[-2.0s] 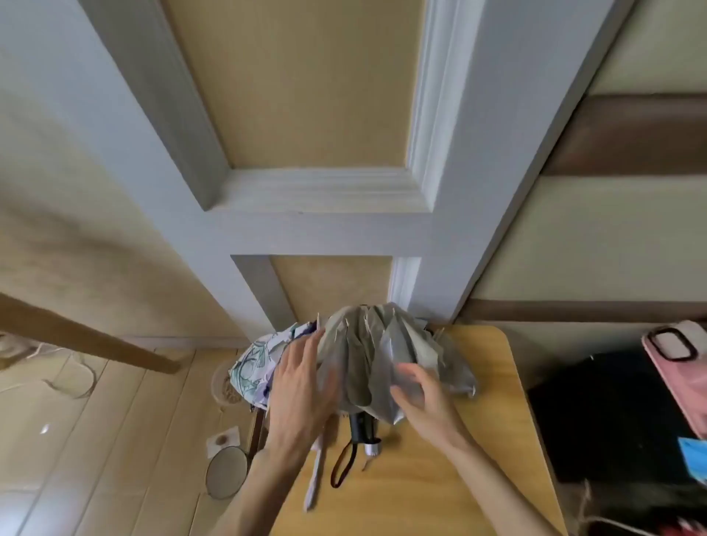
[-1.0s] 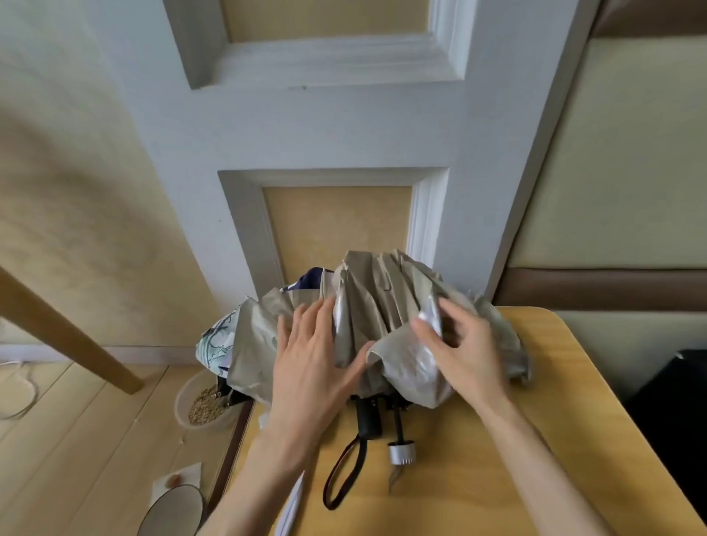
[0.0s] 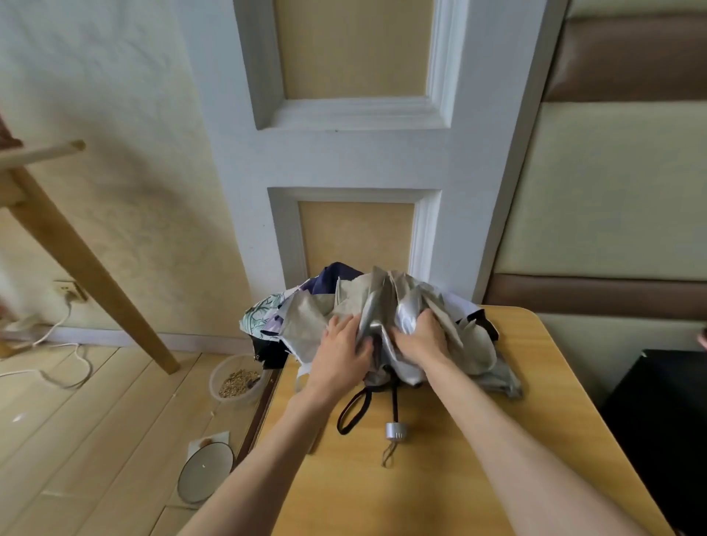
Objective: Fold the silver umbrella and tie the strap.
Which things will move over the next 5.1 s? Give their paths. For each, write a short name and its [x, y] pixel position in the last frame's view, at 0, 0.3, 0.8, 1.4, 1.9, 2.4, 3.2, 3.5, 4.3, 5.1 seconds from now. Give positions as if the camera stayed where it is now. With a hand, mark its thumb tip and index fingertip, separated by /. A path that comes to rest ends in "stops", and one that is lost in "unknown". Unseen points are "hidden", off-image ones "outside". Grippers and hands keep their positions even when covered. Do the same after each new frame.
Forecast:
silver folding umbrella: [384, 326] [380, 338] [383, 311] [366, 319] [382, 346] [368, 351] [365, 359] [359, 356] [356, 349] [354, 343]
left hand: [368, 337]/[371, 331] [364, 356]/[357, 325] [399, 346]/[372, 303] [367, 348]/[358, 337] [395, 414]/[387, 396] [393, 388]/[372, 347] [395, 387]/[395, 375] [392, 383]/[386, 367] [379, 368]/[368, 348] [383, 364]/[359, 342]
right hand: [387, 328]/[423, 313] [384, 352]/[400, 344] [382, 333]/[385, 310] [432, 331]/[462, 310] [372, 357]/[380, 342] [374, 362]/[368, 349] [405, 379]/[397, 351] [400, 398]/[406, 384] [391, 421]/[388, 407] [390, 406]/[411, 399]

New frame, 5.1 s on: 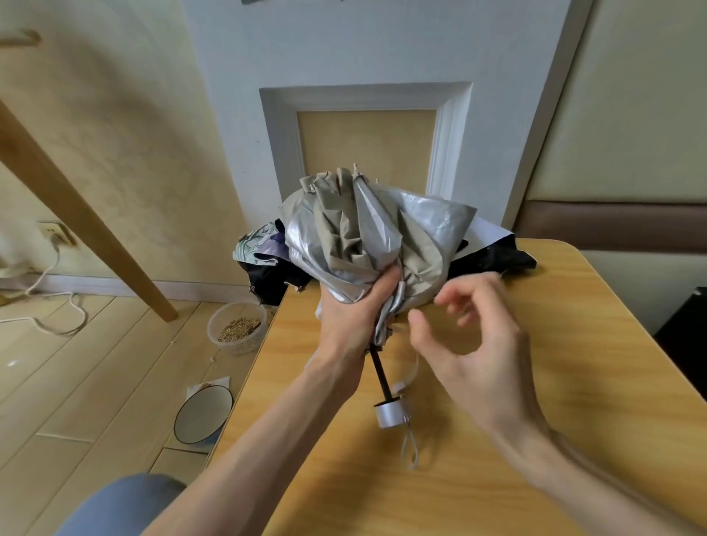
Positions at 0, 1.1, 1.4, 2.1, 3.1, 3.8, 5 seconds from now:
silver folding umbrella: [365, 249] [468, 267] [470, 264] [458, 270] [423, 260] [379, 262] [339, 271]
left hand: [402, 270]/[371, 255] [448, 349]/[452, 357] [447, 347]/[456, 357] [465, 353]/[400, 302] [438, 333]/[439, 331] [417, 304]/[414, 312] [390, 283]/[400, 294]
right hand: [413, 314]/[441, 305] [447, 281]/[455, 266] [447, 278]/[455, 261] [445, 292]/[456, 274] [419, 292]/[410, 277] [416, 295]/[442, 228] [382, 359]/[388, 321]

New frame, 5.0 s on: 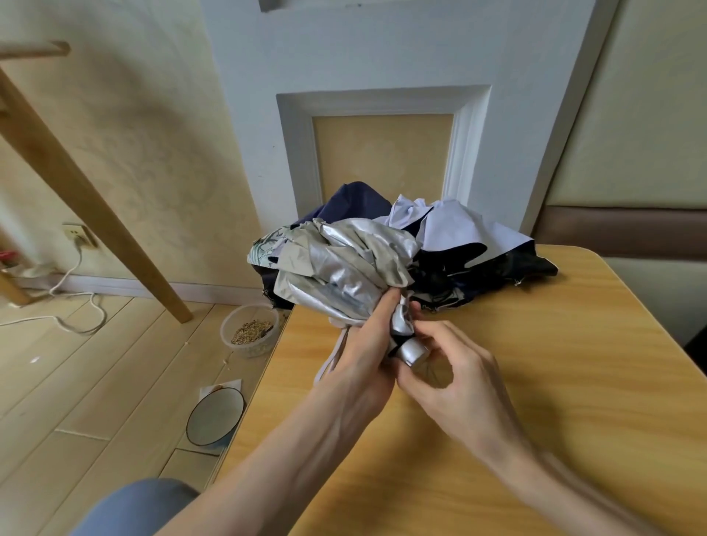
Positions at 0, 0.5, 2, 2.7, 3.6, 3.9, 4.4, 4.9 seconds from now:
silver folding umbrella: [353, 276] [353, 268] [385, 319] [397, 314] [403, 322] [359, 290] [340, 281] [340, 290]
left hand: [405, 288]/[416, 300] [407, 289]/[408, 301] [408, 294]/[399, 306] [446, 317]/[434, 315] [450, 338]/[446, 319] [399, 290]/[394, 294] [376, 266]/[367, 275] [377, 274]/[366, 284]
right hand: [396, 367]/[403, 329] [384, 372]/[398, 339] [399, 368]/[395, 303] [417, 331]/[419, 316] [434, 329]/[418, 307] [411, 401]/[408, 291] [374, 391]/[397, 342] [396, 376]/[406, 359]

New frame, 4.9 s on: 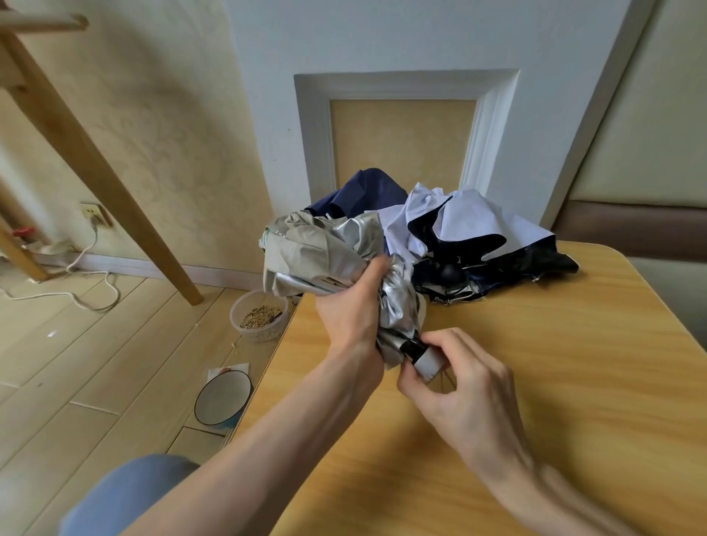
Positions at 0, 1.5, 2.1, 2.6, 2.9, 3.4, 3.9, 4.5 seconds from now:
silver folding umbrella: [353, 276] [345, 277] [338, 266] [345, 270] [347, 273] [383, 277] [466, 275] [429, 269]
left hand: [392, 262]/[380, 273] [377, 260]/[379, 275] [370, 251]/[380, 265] [380, 261]/[385, 271] [384, 265]/[388, 285] [425, 271]/[423, 271] [434, 260]/[406, 260] [459, 341]/[438, 316]
right hand: [407, 366]/[418, 350] [396, 375]/[393, 341] [391, 380]/[394, 328] [392, 377]/[397, 343] [390, 381]/[397, 348] [437, 309]/[440, 292] [471, 309]/[474, 285] [477, 297]/[464, 264]

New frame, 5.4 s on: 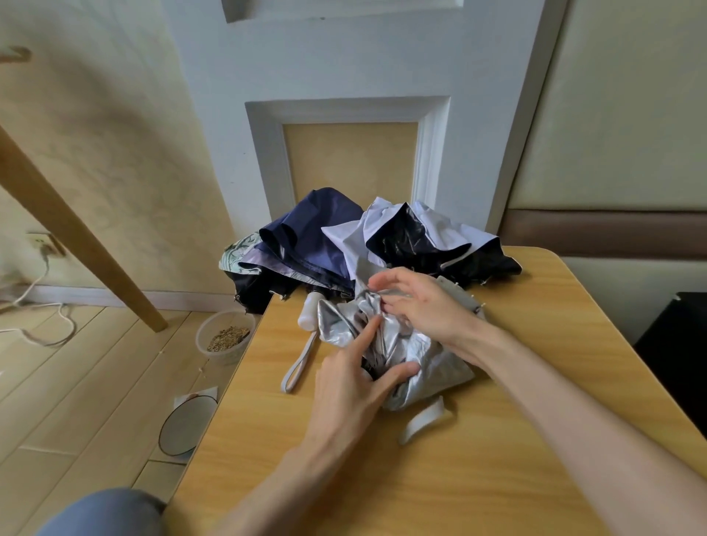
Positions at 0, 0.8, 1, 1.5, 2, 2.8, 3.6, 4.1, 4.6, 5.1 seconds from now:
silver folding umbrella: [398, 343] [369, 278] [371, 278] [365, 279] [358, 267] [354, 253] [339, 280] [333, 257] [346, 263] [349, 264]
left hand: [423, 365]/[380, 305] [356, 297]/[326, 273] [367, 305]/[338, 278] [357, 300]/[347, 280] [350, 297]/[343, 269] [311, 276]/[329, 282] [359, 298]/[355, 295] [313, 278]/[334, 284] [338, 297]/[335, 288] [315, 281]/[324, 288]
right hand: [392, 307]/[368, 285] [407, 313]/[427, 276] [429, 284]/[432, 296] [418, 311]/[425, 262] [355, 286]/[392, 235] [430, 280]/[444, 224] [370, 290]/[365, 251] [425, 305]/[418, 303] [458, 255]/[443, 252] [453, 289]/[442, 269]

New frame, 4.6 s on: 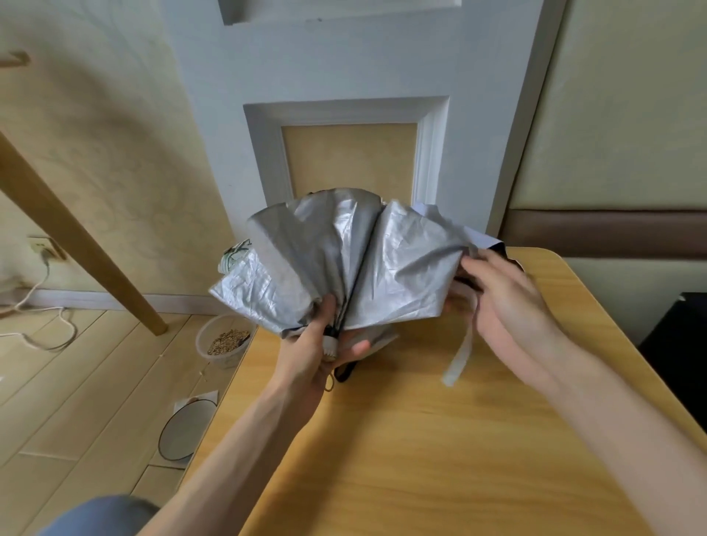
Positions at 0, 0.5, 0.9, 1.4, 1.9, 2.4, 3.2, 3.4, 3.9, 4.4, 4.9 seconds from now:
silver folding umbrella: [345, 265] [348, 266] [348, 272] [348, 273] [340, 263] [333, 289] [333, 275] [336, 274] [325, 262] [359, 256] [351, 255]
left hand: [337, 300]/[334, 291] [314, 284]/[323, 291] [332, 291]/[322, 286] [337, 296]/[322, 285] [382, 322]/[360, 329] [338, 292]/[359, 317] [363, 299]/[366, 330] [377, 309]/[368, 349] [339, 284]/[360, 317] [370, 291]/[369, 300] [387, 327]/[323, 262]
right hand: [459, 256]/[444, 253] [454, 291]/[442, 270] [430, 306]/[430, 278] [421, 301]/[423, 290] [381, 247]/[379, 236] [330, 237]/[313, 213] [315, 230]/[318, 195] [308, 211]/[323, 213] [392, 173]/[442, 172] [379, 227]/[396, 224] [355, 207]/[405, 210]

